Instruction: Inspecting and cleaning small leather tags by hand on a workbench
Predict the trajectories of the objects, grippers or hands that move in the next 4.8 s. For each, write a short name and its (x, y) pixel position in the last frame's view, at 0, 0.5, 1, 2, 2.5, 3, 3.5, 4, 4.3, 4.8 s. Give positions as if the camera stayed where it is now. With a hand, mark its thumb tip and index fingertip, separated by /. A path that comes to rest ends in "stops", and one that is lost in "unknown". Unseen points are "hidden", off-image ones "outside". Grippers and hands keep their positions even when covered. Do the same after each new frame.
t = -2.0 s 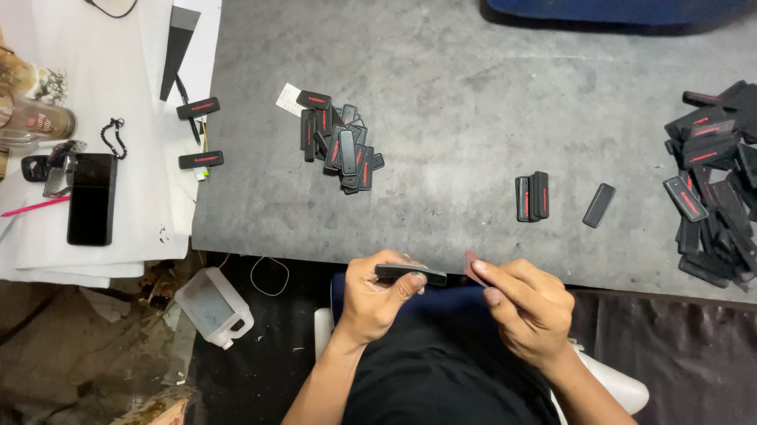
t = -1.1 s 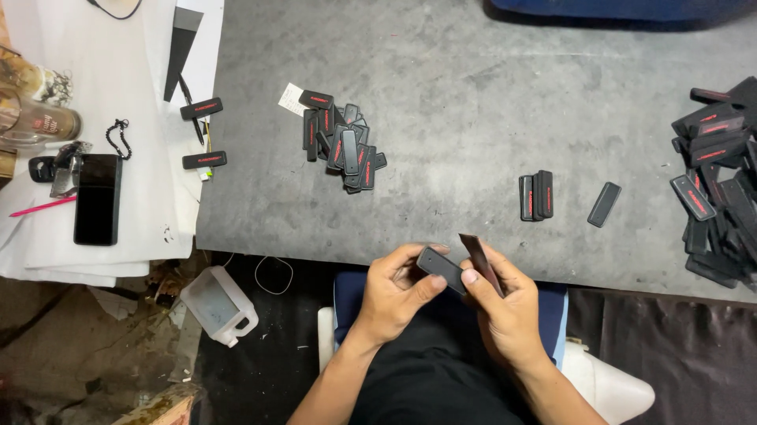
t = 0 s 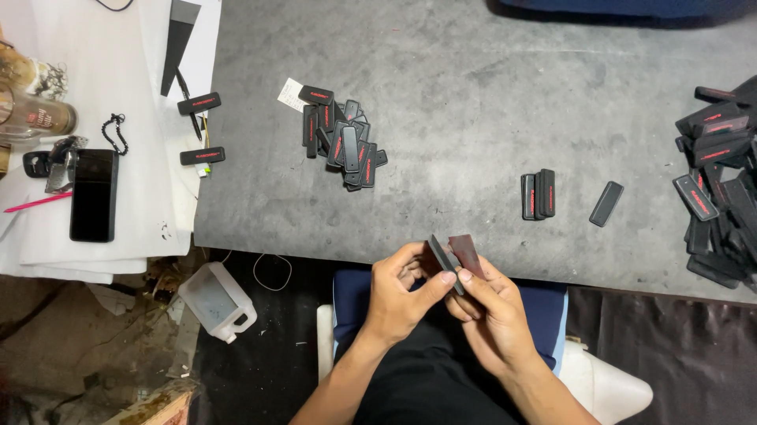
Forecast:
folded brown sandpaper: (466, 256) (484, 261) (487, 262) (579, 209) (501, 262) (480, 255) (457, 289) (474, 257) (468, 263) (478, 247)
black leather tag: (446, 264) (419, 255) (395, 227) (379, 155) stops
black leather tag: (546, 192) (546, 192) (546, 192) (557, 188) (469, 245) (447, 273) (447, 262) (440, 276) stops
left hand: (451, 275)/(445, 252) (415, 245)/(426, 260) (385, 221)/(390, 243) (426, 231)/(436, 232) (461, 216)/(452, 245) (453, 229)/(457, 254) (450, 232)/(451, 260) (447, 234)/(449, 258) (446, 232)/(454, 256) (448, 225)/(453, 252)
right hand: (460, 274)/(448, 243) (477, 271)/(466, 271) (483, 274)/(477, 250) (552, 211)/(573, 199) (478, 274)/(479, 252) (476, 262)/(468, 230) (453, 301)/(434, 280) (468, 266)/(455, 242) (459, 279)/(447, 255) (470, 263)/(457, 238)

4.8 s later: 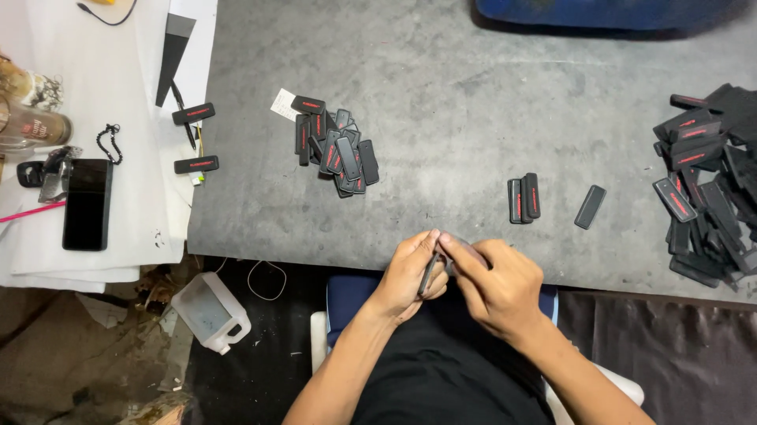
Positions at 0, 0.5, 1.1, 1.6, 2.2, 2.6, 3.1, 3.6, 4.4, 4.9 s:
folded brown sandpaper: (465, 249) (465, 254) (468, 250) (443, 286) (444, 285) (462, 253) (455, 266) (442, 291) (477, 248) (467, 258)
black leather tag: (428, 273) (428, 275) (430, 277) (428, 263) (431, 264) (427, 276) (425, 278) (429, 266) (430, 260) (434, 257)
left hand: (437, 229)/(442, 256) (437, 232)/(437, 259) (437, 235)/(442, 259) (432, 236)/(432, 264) (434, 236)/(434, 262) (438, 230)/(438, 258) (433, 236)/(431, 261) (433, 237)/(432, 266) (433, 246)/(434, 251) (444, 259)/(448, 264)
right hand: (458, 265)/(445, 241) (460, 261)/(444, 243) (463, 258)/(446, 238) (445, 300)/(420, 282) (449, 298)/(422, 277) (455, 270)/(439, 244) (456, 276)/(431, 260) (447, 306)/(418, 285) (481, 260)/(468, 233) (479, 275)/(465, 246)

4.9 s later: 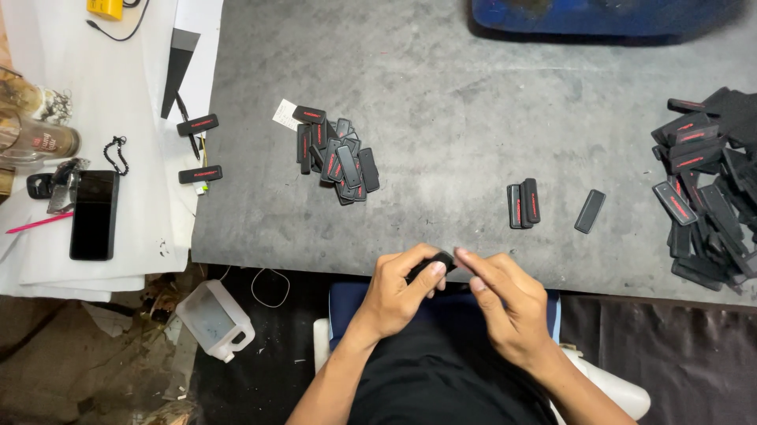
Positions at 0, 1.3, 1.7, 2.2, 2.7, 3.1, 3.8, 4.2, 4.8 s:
folded brown sandpaper: (465, 264) (452, 265) (454, 268) (454, 271) (456, 272) (463, 274) (461, 276) (466, 289) (491, 268)
black leather tag: (432, 264) (436, 271) (434, 268) (431, 267) (430, 263) (417, 268) (430, 276) (419, 274) (435, 282)
left hand: (442, 266)/(447, 271) (446, 270)/(447, 284) (441, 268)/(448, 272) (436, 266)/(442, 271) (430, 261)/(437, 264) (414, 263)/(426, 271) (435, 276)/(444, 289) (416, 267)/(420, 284) (439, 283)/(445, 290)
right hand: (477, 281)/(463, 252) (466, 284)/(454, 253) (467, 285)/(454, 256) (466, 288)/(453, 258) (466, 289)/(453, 260) (476, 293)/(464, 266) (460, 288)/(443, 266) (477, 305)/(461, 284) (484, 283)/(479, 245)

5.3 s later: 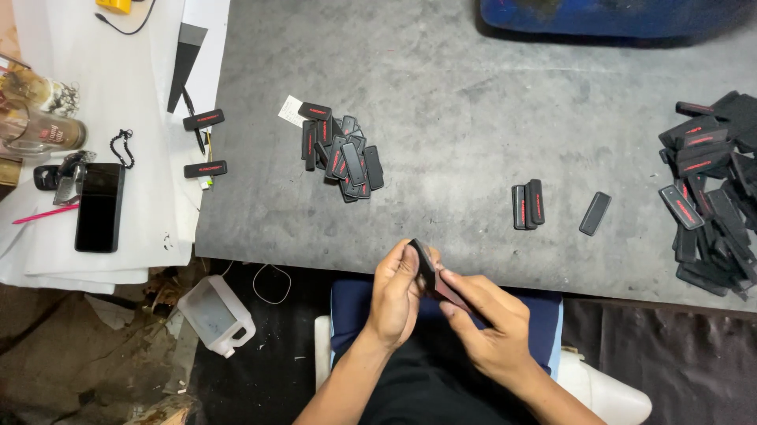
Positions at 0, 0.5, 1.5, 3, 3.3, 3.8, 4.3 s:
folded brown sandpaper: (453, 294) (447, 285) (446, 266) (455, 283) (445, 289) (451, 276) (451, 275)
black leather tag: (422, 264) (426, 285) (422, 291) stops
left hand: (412, 246)/(430, 266) (426, 249)/(425, 278) (431, 253)/(429, 284) (432, 252)/(431, 281) (434, 253)/(428, 280) (433, 255)/(440, 281) (433, 255)/(433, 282)
right hand: (446, 303)/(446, 275) (446, 291)/(433, 270) (450, 272)/(439, 252) (444, 291)/(439, 268) (441, 300)/(432, 278) (445, 283)/(438, 259) (449, 280)/(438, 260)

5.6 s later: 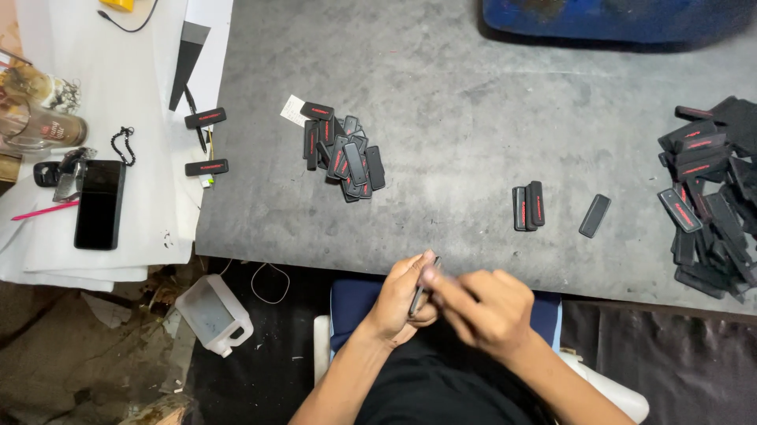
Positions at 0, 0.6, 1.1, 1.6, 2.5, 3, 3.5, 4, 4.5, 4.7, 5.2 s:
folded brown sandpaper: (450, 284) (478, 253) (458, 278) (458, 276) (457, 277) (456, 278) (452, 277) (454, 279) (491, 280) (472, 275) (475, 271)
black leather tag: (420, 292) (438, 290) (432, 285) (438, 285) (431, 284) (437, 290) (428, 285) (428, 282) (436, 285) (443, 291) (436, 287)
left hand: (430, 253)/(428, 280) (432, 272)/(442, 278) (455, 286)/(452, 300) (458, 288)/(456, 298) (452, 278)/(452, 290) (458, 289)/(459, 296) (444, 281)/(449, 284) (443, 279)/(448, 288) (438, 289)/(447, 291) (449, 295)/(453, 296) (456, 291)/(449, 284)
right hand: (441, 297)/(430, 274) (480, 262)/(474, 239) (470, 291)/(456, 267) (471, 289)/(459, 263) (470, 290)/(459, 265) (468, 290)/(456, 266) (465, 291)/(453, 265) (465, 292)/(453, 268) (478, 299)/(484, 248) (457, 294)/(457, 235) (464, 283)/(462, 232)

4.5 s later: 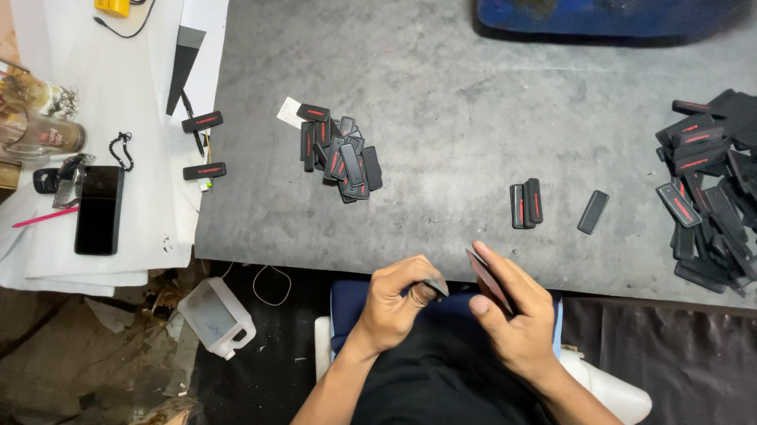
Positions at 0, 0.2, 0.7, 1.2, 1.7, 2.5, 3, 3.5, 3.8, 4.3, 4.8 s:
folded brown sandpaper: (488, 280) (469, 276) (472, 271) (453, 283) (473, 269) (481, 267) (480, 266) (483, 263) (490, 267) (522, 263) (547, 217)
black leather tag: (433, 286) (439, 292) (434, 288) (424, 289) (425, 284) (430, 293) (433, 295) (423, 262) (397, 242) (371, 125) (371, 125)
left hand: (434, 290)/(444, 292) (445, 296)/(450, 297) (454, 292)/(446, 285) (448, 287)/(440, 291) (442, 284)/(436, 284) (450, 294)/(444, 292) (448, 298)/(440, 292) (418, 256)/(428, 259) (392, 236)/(391, 231) (344, 163)/(351, 154) (428, 227)/(424, 248)
right hand: (476, 300)/(480, 249) (454, 295)/(454, 235) (462, 283)/(459, 232) (466, 293)/(453, 274) (482, 278)/(470, 261) (453, 288)/(461, 229) (462, 279)/(462, 232) (471, 276)/(467, 235) (481, 279)/(478, 245) (508, 273)/(514, 241) (533, 218)/(558, 196)

